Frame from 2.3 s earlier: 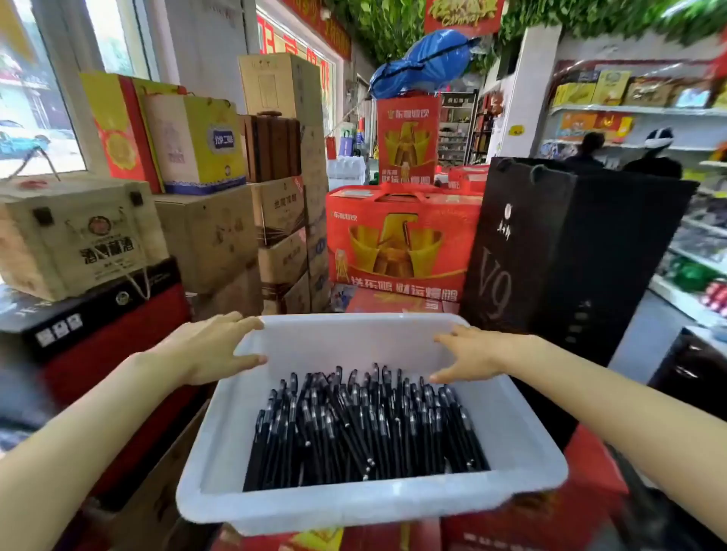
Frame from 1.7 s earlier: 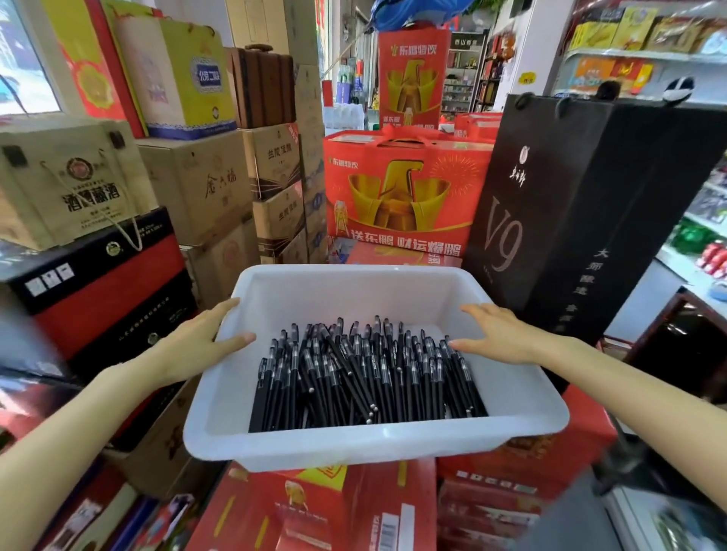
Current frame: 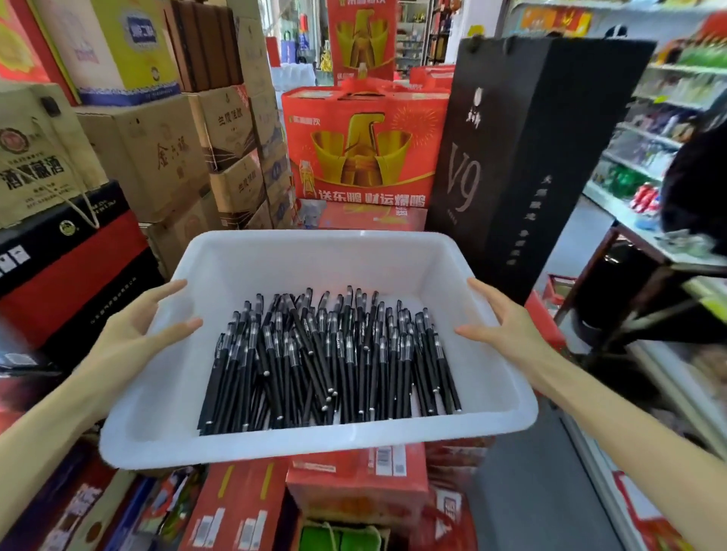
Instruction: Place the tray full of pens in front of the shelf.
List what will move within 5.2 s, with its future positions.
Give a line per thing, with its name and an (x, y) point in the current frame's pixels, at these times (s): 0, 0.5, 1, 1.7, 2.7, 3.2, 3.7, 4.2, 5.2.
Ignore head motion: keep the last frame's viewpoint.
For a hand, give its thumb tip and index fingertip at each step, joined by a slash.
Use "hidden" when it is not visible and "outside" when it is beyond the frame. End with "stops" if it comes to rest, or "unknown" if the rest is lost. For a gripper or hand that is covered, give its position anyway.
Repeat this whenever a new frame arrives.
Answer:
white plastic tray of pens: (324, 347) outside hidden hidden hidden hidden hidden hidden hidden
right hand: (456, 330)/(469, 278) outside unknown

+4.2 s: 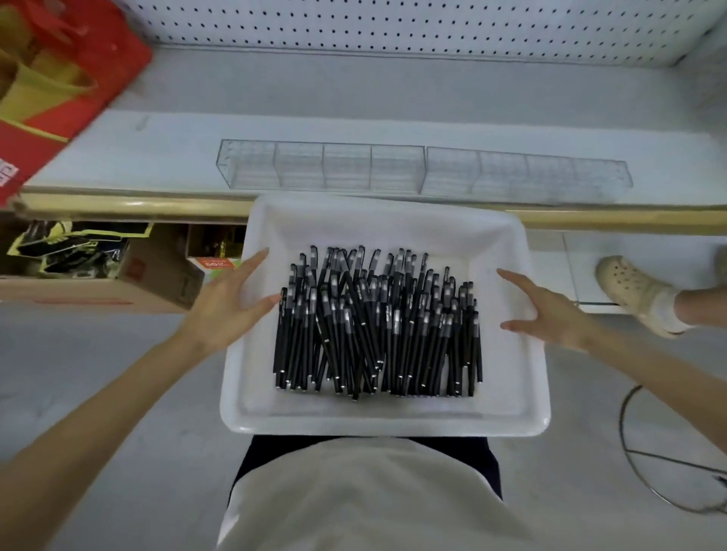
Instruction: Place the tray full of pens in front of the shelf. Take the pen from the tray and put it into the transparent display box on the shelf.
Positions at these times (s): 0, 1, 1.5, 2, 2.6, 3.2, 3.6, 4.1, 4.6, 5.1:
white plastic tray of pens: (384, 318) (387, 320) (382, 311) (372, 312) (364, 262) stops
black capped pen: hidden hidden hidden hidden (380, 360) (381, 360) (383, 363) (383, 354) (315, 243) (220, 93)
black capped pen: hidden hidden hidden hidden hidden (345, 304) (346, 304) (339, 283) (266, 208) (195, 156)
left hand: (278, 293)/(265, 244) (281, 315)/(259, 273) (274, 308)/(251, 267) (272, 308)/(245, 267) (333, 300)/(322, 270) (342, 276)/(339, 260) (352, 274)/(340, 263) (344, 265)/(341, 261) (257, 192)/(261, 187) (175, 126)/(186, 128)
right hand: (501, 326)/(498, 269) (494, 322)/(502, 270) (477, 312)/(492, 260) (460, 296)/(487, 248) (382, 337)/(382, 309) (378, 334)/(379, 321) (380, 339)/(379, 334) (382, 338)/(378, 329) (313, 229)/(319, 220) (224, 62)/(233, 59)

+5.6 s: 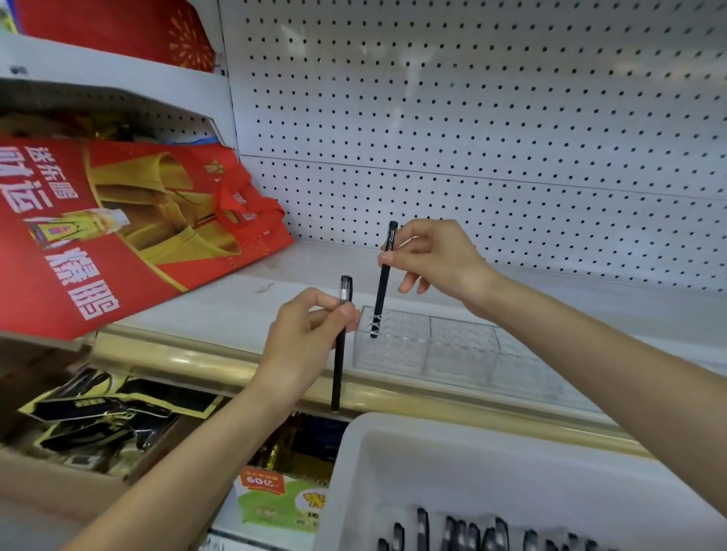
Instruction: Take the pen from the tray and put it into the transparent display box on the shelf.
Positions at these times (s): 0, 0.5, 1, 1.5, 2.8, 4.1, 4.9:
black capped pen: (384, 279) (378, 292) (369, 293) stops
black capped pen: (341, 343) (339, 349) (371, 354) (432, 353) (399, 284) (384, 300) (384, 300)
left hand: (347, 302)/(344, 314) (345, 305)/(348, 317) (380, 312)/(390, 315) (461, 328)/(475, 323) (391, 363)/(381, 324) outside/(527, 443) outside
right hand: (380, 257)/(394, 251) (370, 272)/(381, 265) (404, 263)/(396, 257) (468, 263)/(449, 267) (400, 257)/(412, 257) (540, 510)/(510, 421) outside

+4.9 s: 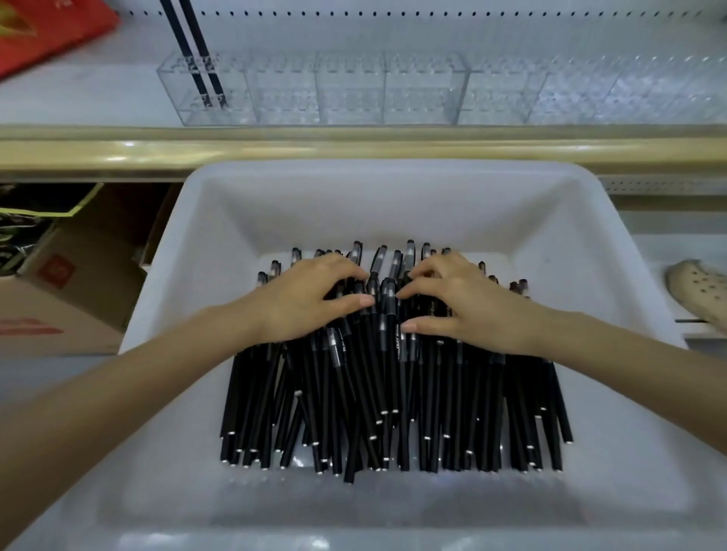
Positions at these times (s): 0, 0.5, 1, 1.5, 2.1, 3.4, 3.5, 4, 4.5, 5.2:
black capped pen: (404, 395) (404, 395) (406, 396) (406, 395) (396, 380) outside outside (212, 18) stops
black capped pen: hidden hidden (371, 342) (369, 304) (344, 255) (171, 101) (172, 112) (166, 116) (179, 99) (246, 55)
left hand: (374, 297)/(374, 272) (368, 290)/(364, 282) (388, 291)/(358, 301) (381, 260)/(365, 265) (321, 218)/(328, 209) outside/(159, 33) outside/(160, 42) (128, 13)/(140, 65) outside/(161, 33) outside
right hand: (398, 325)/(391, 293) (390, 340)/(388, 318) (391, 342)/(397, 321) (387, 343)/(401, 328) (397, 351)/(386, 340) outside outside outside outside (217, 35)/(223, 35)

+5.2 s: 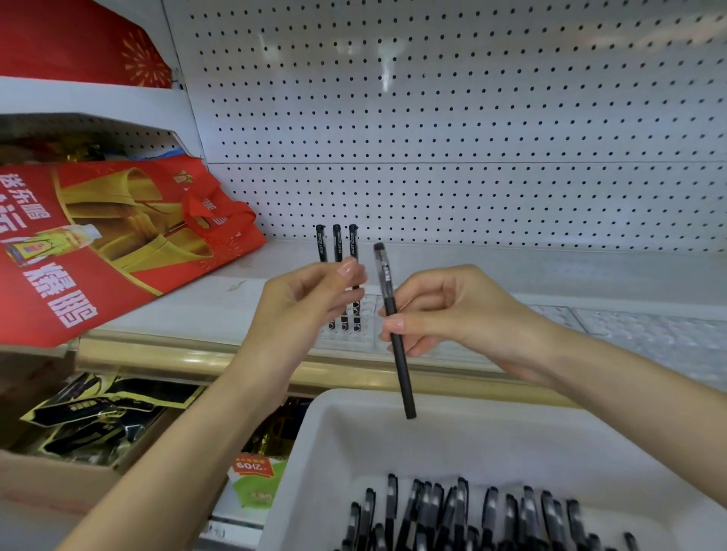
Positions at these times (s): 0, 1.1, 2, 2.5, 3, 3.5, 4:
black capped pen: (395, 331) (379, 249) (368, 282) stops
left hand: (352, 266)/(364, 274) (354, 349)/(350, 294) (358, 356)/(353, 303) (470, 511)/(465, 440) outside/(497, 522) outside outside
right hand: (383, 328)/(384, 322) (367, 227)/(377, 188) (367, 277)/(382, 233) (504, 479)/(484, 421) outside outside outside

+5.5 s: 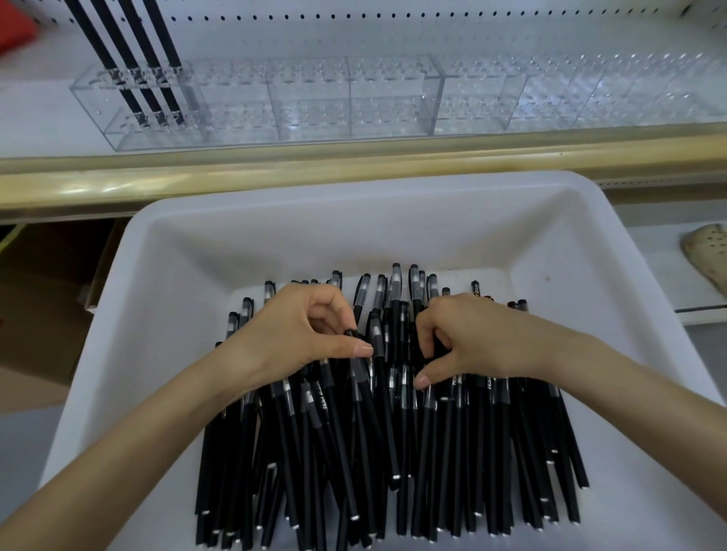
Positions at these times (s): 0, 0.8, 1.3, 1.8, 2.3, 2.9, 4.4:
black capped pen: (424, 449) (422, 430) (376, 259) (256, 175) (163, 56) outside outside
black capped pen: (373, 409) (360, 376) (282, 282) (241, 269) (168, 216) (120, 136) (150, 109)
left hand: (378, 352)/(356, 334) (355, 319)/(360, 302) (295, 215)/(319, 216) (278, 184)/(295, 164) (204, 121)/(222, 101) (64, 40)/(71, 20) outside
right hand: (406, 384)/(424, 358) (418, 373)/(414, 359) (395, 196)/(396, 167) (267, 67)/(276, 34) outside outside (91, 65)/(104, 74)

